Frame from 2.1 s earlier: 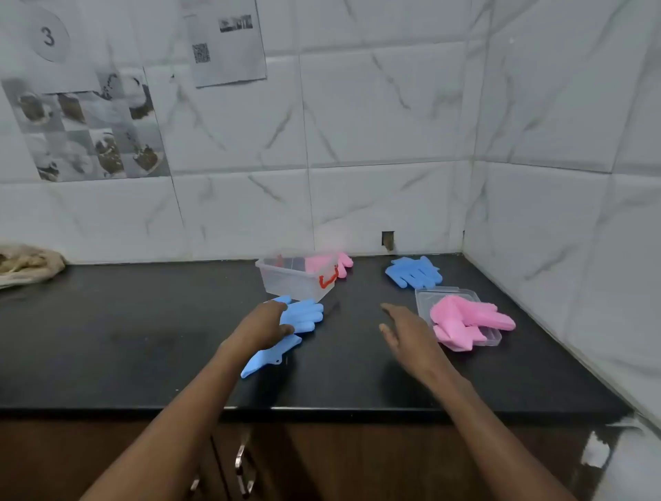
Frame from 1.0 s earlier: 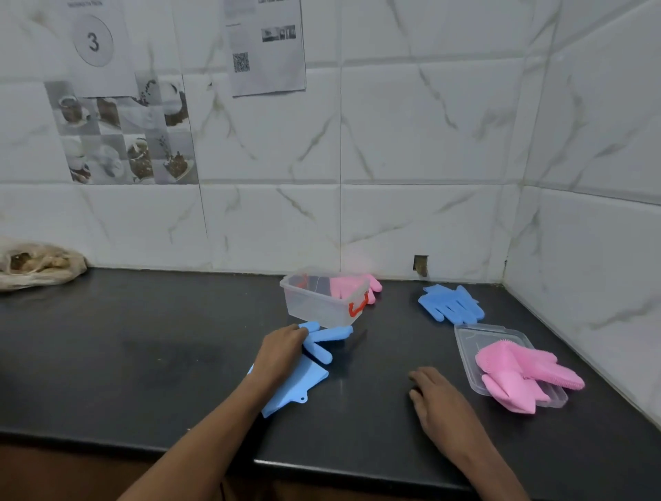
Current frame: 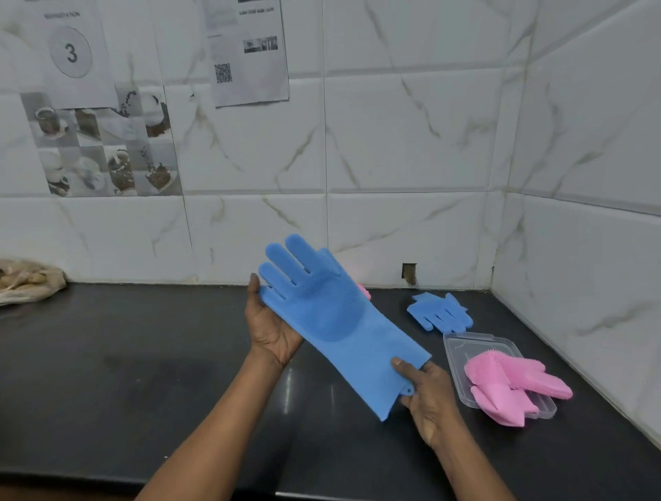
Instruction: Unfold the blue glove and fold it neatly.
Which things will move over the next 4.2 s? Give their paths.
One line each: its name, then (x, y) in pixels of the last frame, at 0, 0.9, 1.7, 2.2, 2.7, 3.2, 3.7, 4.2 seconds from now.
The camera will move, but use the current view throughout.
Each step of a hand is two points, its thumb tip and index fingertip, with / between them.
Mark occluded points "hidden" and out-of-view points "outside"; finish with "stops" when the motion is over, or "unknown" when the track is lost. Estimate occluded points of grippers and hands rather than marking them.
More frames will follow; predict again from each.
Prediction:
blue rubber glove: (346, 325) (342, 337) (351, 359) (340, 391) (340, 391) (352, 390) stops
left hand: (267, 272)/(300, 265) (271, 332)/(276, 319) (267, 347)/(282, 339) (260, 377)/(268, 379) (264, 362)/(256, 362) (311, 379)/(313, 348) (354, 383)/(361, 378) (369, 400)/(373, 384)
right hand: (389, 364)/(394, 352) (420, 339)/(413, 326) (421, 351)/(425, 339) (413, 379)/(417, 383) (422, 372)/(427, 371) (439, 374)/(425, 363) (552, 358)/(543, 350) (463, 312)/(465, 311)

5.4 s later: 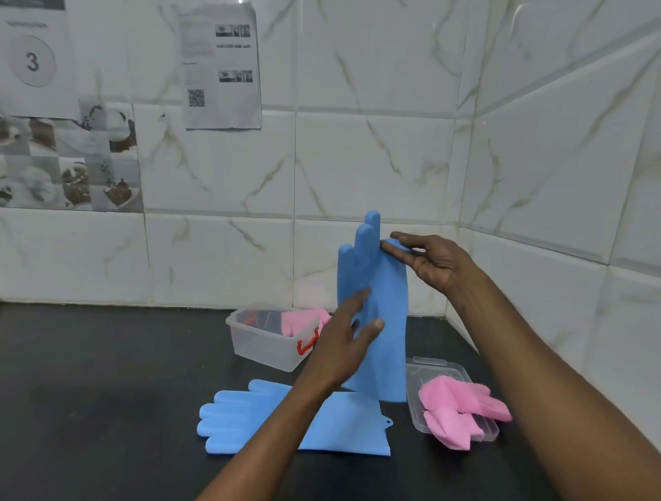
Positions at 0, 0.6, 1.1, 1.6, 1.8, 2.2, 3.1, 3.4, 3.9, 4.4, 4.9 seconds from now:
blue rubber glove: (315, 426) (315, 426) (315, 426) (315, 426) (315, 426) (315, 426) (315, 426) (315, 426) (315, 426) (315, 426) (259, 449)
blue rubber glove: (377, 305) (369, 349) (327, 297) (340, 326) (335, 334) (293, 362) (297, 412) (296, 415) (296, 412) (312, 416) (290, 408)
left hand: (383, 318)/(372, 289) (348, 265)/(356, 280) (299, 271)/(308, 259) (287, 291)/(301, 293) (270, 311)/(280, 316) (225, 366)/(233, 358) (221, 374)/(213, 383) (224, 389)/(218, 389) (212, 395)/(213, 384) (297, 450)/(308, 413) (345, 442)/(338, 435)
right hand: (394, 244)/(390, 236) (332, 291)/(332, 278) (355, 340)/(374, 335) (391, 322)/(388, 316) (382, 311)/(382, 302) (364, 365)/(362, 355) (356, 404)/(367, 399) (358, 416)/(366, 414) (365, 401)/(366, 407) (389, 410)/(391, 416) (386, 420)/(385, 438)

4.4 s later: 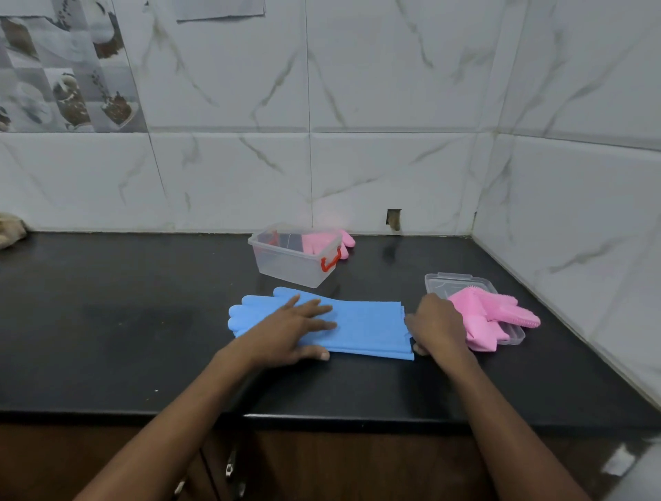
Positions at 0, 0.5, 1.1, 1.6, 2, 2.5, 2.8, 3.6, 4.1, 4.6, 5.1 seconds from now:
blue rubber glove: (346, 351) (293, 349) (359, 349) (366, 346) (325, 355) (338, 352) (348, 352) (306, 356) (286, 360) (281, 356) (300, 358)
blue rubber glove: (341, 323) (319, 317) (359, 319) (351, 318) (332, 332) (343, 321) (347, 322) (323, 326) (297, 322) (300, 317) (306, 329)
left hand: (329, 351)/(336, 321) (374, 345)/(367, 340) (369, 319)/(369, 317) (369, 349)/(377, 322) (329, 285)/(336, 287) (356, 331)/(353, 319) (363, 339)/(352, 318) (309, 310)/(327, 306) (298, 303)/(302, 308) (293, 297)/(281, 283) (287, 302)/(282, 288)
right hand: (415, 318)/(418, 323) (413, 326)/(412, 342) (417, 328)/(417, 321) (390, 313)/(417, 307) (379, 336)/(361, 309) (381, 345)/(360, 322) (369, 329)/(393, 335) (349, 329)/(361, 305) (315, 344)/(293, 304) (288, 355)/(295, 314) (324, 305)/(333, 327)

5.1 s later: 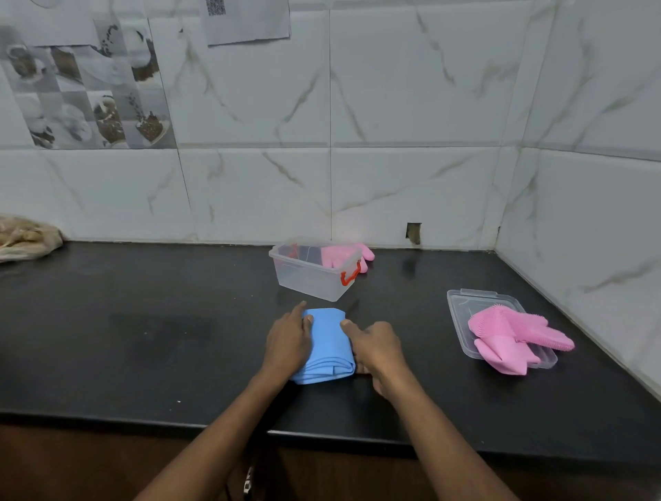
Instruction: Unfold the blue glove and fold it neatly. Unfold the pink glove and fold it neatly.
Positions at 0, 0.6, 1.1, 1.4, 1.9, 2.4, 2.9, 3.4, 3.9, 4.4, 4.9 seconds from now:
blue rubber glove: (322, 376) (276, 343) (288, 342) (311, 343) (278, 332) stops
blue rubber glove: (325, 344) (288, 315) (291, 316) (299, 320) (293, 316) stops
pink rubber glove: (511, 337) (511, 337) (511, 337) (511, 337) (517, 325) (527, 306) (520, 292) (450, 290) (407, 281) (410, 265) (408, 270)
clear plastic lid: (489, 313) (489, 313) (489, 313) (489, 313) (505, 312) (524, 295) (575, 291) stops
left hand: (307, 316)/(301, 302) (285, 297)/(279, 281) (291, 313)/(300, 299) (312, 333)/(317, 300) (315, 322)/(315, 298) (315, 332)/(309, 299) (314, 328)/(309, 301) (377, 246)/(414, 289) (390, 241)/(397, 237) (399, 197)/(412, 196) (383, 198)/(387, 208)
right hand: (345, 321)/(353, 344) (291, 324)/(298, 322) (293, 317)/(307, 316) (333, 338)/(343, 337) (466, 343)/(472, 327) (501, 329)/(496, 325) (528, 301)/(512, 292) (460, 277)/(430, 271) (424, 295)/(426, 290) (448, 232)/(441, 217) (444, 217)/(441, 204)

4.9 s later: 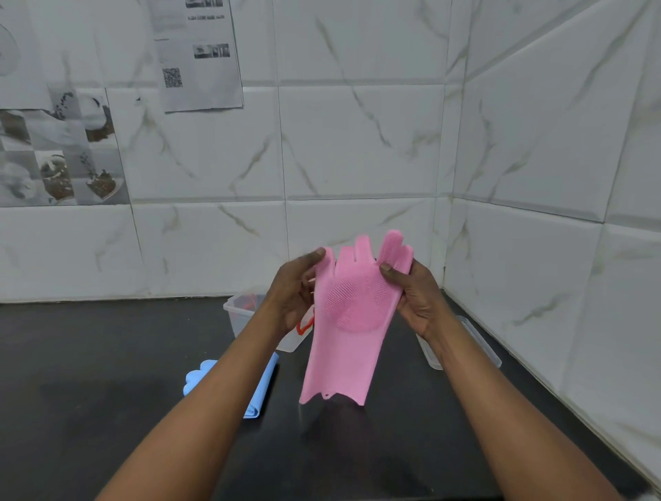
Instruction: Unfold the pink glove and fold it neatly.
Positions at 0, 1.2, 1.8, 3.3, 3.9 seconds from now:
pink rubber glove: (351, 318) (351, 315) (360, 394) (361, 400) (359, 405)
pink rubber glove: (304, 307) (304, 307) (304, 307) (304, 307) (301, 293)
left hand: (325, 252)/(331, 260) (310, 267)/(314, 269) (284, 384)/(281, 384) (349, 408)/(334, 367) (351, 401)/(341, 361)
right hand: (380, 268)/(378, 255) (412, 335)/(414, 328) (426, 371)/(429, 367) (430, 371)/(431, 366) (319, 312)/(316, 300)

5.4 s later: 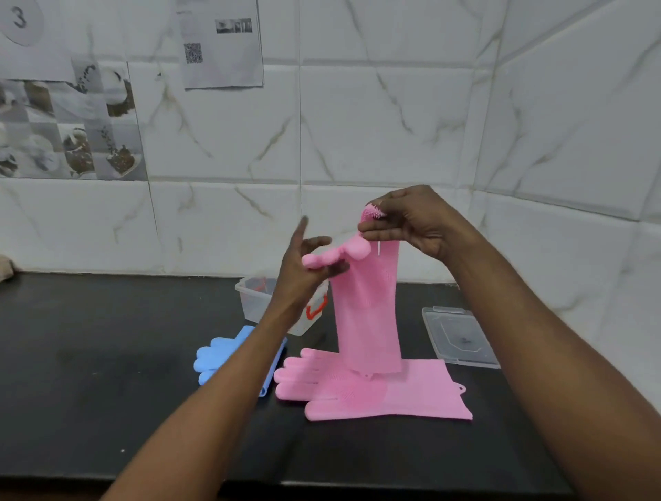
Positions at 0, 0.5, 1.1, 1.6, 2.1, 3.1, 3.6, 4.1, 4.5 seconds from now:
pink rubber glove: (365, 289) (357, 280) (349, 279) (366, 338) (363, 377) (369, 378) (375, 381) stops
left hand: (347, 265)/(311, 224) (326, 235)/(337, 232) (317, 257)/(335, 249) (310, 305)/(309, 304) (286, 365)/(298, 359) (279, 344)/(306, 334) (325, 343)/(330, 341) (333, 345)/(338, 345) (344, 350)/(353, 335)
right hand: (375, 209)/(369, 213) (396, 301)/(394, 309) (368, 324)/(364, 327) (425, 342)/(417, 328) (442, 380)/(434, 380) (461, 376)/(451, 380) (449, 388)/(455, 370) (450, 384)/(449, 376) (447, 393)/(471, 397)

